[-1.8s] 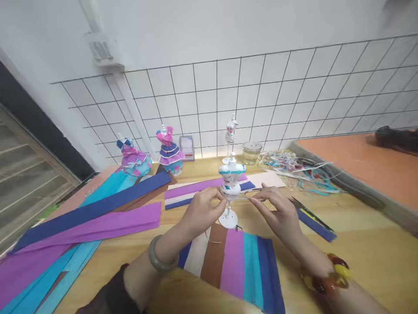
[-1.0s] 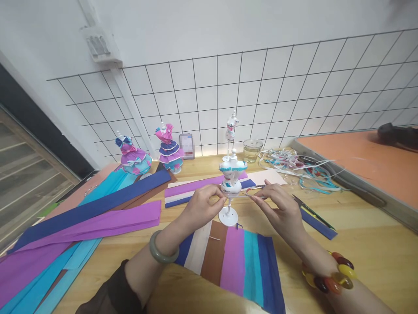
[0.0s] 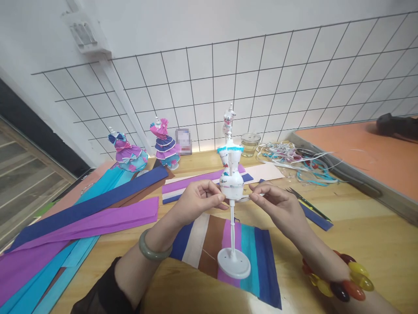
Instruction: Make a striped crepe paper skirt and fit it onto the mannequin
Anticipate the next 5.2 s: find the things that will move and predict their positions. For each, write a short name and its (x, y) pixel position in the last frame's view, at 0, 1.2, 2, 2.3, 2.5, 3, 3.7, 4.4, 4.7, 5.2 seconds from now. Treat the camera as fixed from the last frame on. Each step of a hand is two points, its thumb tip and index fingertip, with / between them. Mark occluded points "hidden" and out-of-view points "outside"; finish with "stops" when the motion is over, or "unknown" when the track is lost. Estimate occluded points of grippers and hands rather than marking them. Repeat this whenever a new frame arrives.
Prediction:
white mini mannequin with teal trim: (232, 182) (238, 191) (255, 214) (252, 208) (249, 197) (251, 187) (245, 187) (238, 178) (239, 177) (243, 181)
thin tape roll with trailing white strip: (251, 198) (245, 214) (242, 251) (246, 243) (244, 227) (248, 213) (237, 218) (244, 213) (242, 211) (246, 212)
left hand: (227, 198)/(220, 200) (228, 205)/(223, 208) (240, 231)/(236, 227) (240, 220)/(234, 219) (231, 207)/(225, 209) (237, 209)/(230, 225) (232, 198)/(235, 196) (224, 191)/(227, 191) (226, 191)/(228, 193) (233, 194)/(228, 200)
right hand: (251, 196)/(254, 199) (247, 206)/(248, 211) (261, 242)/(241, 223) (256, 226)/(243, 215) (250, 207)/(244, 204) (248, 197)/(245, 188) (242, 202)/(237, 197) (238, 209)/(237, 203) (241, 205)/(238, 206) (243, 203)/(239, 199)

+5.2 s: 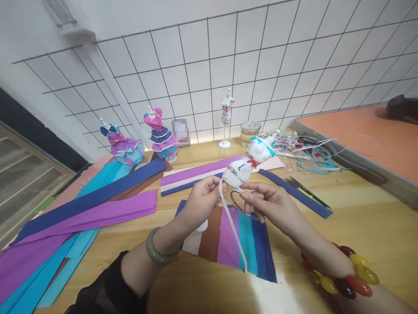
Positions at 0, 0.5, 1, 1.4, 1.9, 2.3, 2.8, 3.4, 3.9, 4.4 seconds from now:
white mini mannequin with teal trim: (240, 171) (246, 175) (256, 186) (248, 180) (245, 177) (253, 185) (255, 187) (248, 179) (249, 179) (239, 171)
thin tape roll with trailing white strip: (244, 202) (246, 204) (253, 214) (251, 214) (251, 215) (255, 218) (250, 213) (254, 214) (248, 216) (239, 209)
left hand: (230, 184)/(225, 191) (232, 188)/(227, 196) (240, 200)/(231, 208) (236, 194)/(231, 203) (234, 189)/(228, 198) (240, 198)/(232, 207) (240, 201)/(234, 207) (236, 201)/(241, 211) (238, 202)/(237, 189) (225, 186)/(230, 187)
right hand: (240, 193)/(236, 190) (243, 195)/(235, 188) (249, 209)/(250, 207) (247, 203)/(236, 187) (244, 200)/(236, 180) (249, 206)/(242, 199) (248, 208)/(256, 218) (245, 196)/(250, 197) (242, 194)/(242, 192) (239, 194)/(242, 179)

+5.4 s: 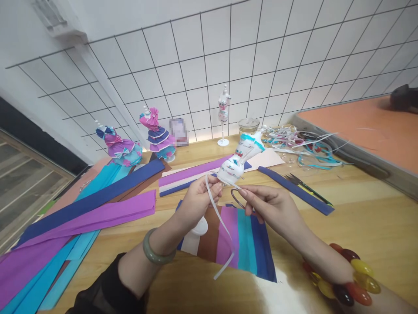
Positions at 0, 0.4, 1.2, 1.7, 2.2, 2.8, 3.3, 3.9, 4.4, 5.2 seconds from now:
white mini mannequin with teal trim: (233, 168) (236, 171) (242, 175) (239, 174) (236, 174) (233, 176) (224, 169) (224, 168) (223, 175) (216, 170)
thin tape roll with trailing white strip: (244, 201) (243, 201) (245, 211) (244, 210) (243, 213) (236, 213) (233, 199) (232, 200) (228, 212) (214, 209)
left hand: (226, 185)/(223, 186) (227, 187)/(226, 192) (233, 191)/(232, 195) (221, 183)/(222, 189) (230, 206)/(248, 196) (226, 186)/(227, 180) (220, 182)/(216, 173) (222, 186)/(214, 172) (226, 197)/(217, 176) (218, 191)/(211, 172)
right hand: (241, 191)/(234, 192) (241, 190)/(233, 187) (240, 191)/(238, 196) (239, 191)/(246, 202) (242, 187)/(252, 203) (235, 194)/(231, 194) (235, 201)/(229, 201) (236, 204)/(227, 196) (226, 204)/(228, 184) (230, 202)/(232, 208)

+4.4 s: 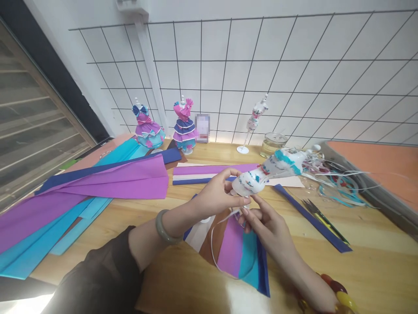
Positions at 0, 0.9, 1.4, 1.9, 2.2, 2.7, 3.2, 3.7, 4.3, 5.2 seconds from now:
white mini mannequin with teal trim: (253, 181) (242, 174) (224, 158) (229, 165) (234, 173) (244, 189) (249, 196) (246, 190) (234, 168) (216, 154)
thin tape roll with trailing white strip: (243, 218) (232, 211) (215, 190) (222, 204) (223, 209) (226, 218) (228, 222) (226, 224) (230, 214) (309, 185)
yellow and black thread snips: (324, 221) (324, 221) (304, 213) (281, 204) (266, 197) (247, 209) (248, 214) (247, 214) (253, 211) (333, 193)
left hand: (253, 203)/(244, 180) (240, 194)/(236, 175) (225, 175)/(220, 159) (229, 188)/(228, 172) (232, 196)/(232, 178) (238, 209)/(239, 191) (245, 220)/(245, 197) (246, 219)/(246, 202) (245, 200)/(235, 187) (233, 177)/(224, 169)
right hand: (245, 210)/(247, 191) (250, 209)/(249, 215) (290, 199)/(288, 198) unknown

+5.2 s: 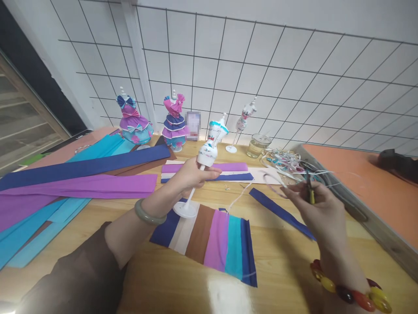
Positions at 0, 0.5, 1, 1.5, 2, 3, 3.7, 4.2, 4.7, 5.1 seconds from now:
white mini mannequin with teal trim: (208, 153) (200, 146) (198, 145) (198, 146) (191, 139) (186, 138) (198, 140) (230, 128) (224, 132) (223, 131)
thin tape roll with trailing white strip: (291, 182) (324, 214) (363, 250) stops
yellow and black thread snips: (310, 189) (288, 195) (271, 200) (257, 204) (266, 206) stops
left hand: (225, 175)/(215, 168) (218, 167)/(209, 160) (218, 166)/(211, 159) (218, 167)/(208, 160) (209, 158)/(201, 154) (205, 156)/(198, 154) (214, 162)/(208, 156) (205, 196)/(198, 190) (209, 207)/(200, 196) (210, 205)/(198, 197)

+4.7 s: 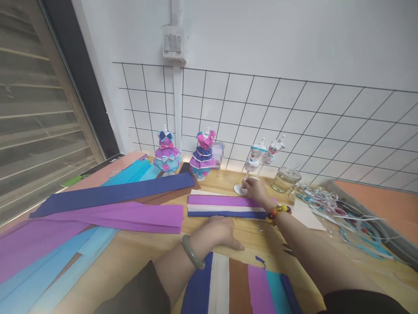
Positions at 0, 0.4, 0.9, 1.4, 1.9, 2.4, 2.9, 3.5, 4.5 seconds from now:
striped crepe paper panel: (239, 287) (239, 287) outside outside (257, 313) (258, 313) (255, 313) (258, 292) (255, 265)
left hand: (247, 253)/(231, 235) (248, 250)/(230, 236) (249, 250)/(231, 237) (264, 263)/(266, 267) (212, 220)/(215, 216) (172, 211)/(171, 206) (198, 218)/(192, 217) (214, 247)/(212, 241) (250, 309)/(253, 270)
right hand: (241, 184)/(242, 180) (247, 184)/(248, 180) (285, 272)/(279, 250) (295, 288)/(283, 265) (298, 283)/(286, 266) (301, 286)/(287, 272) (300, 286)/(288, 278) (302, 273)/(295, 268) outside/(253, 302)

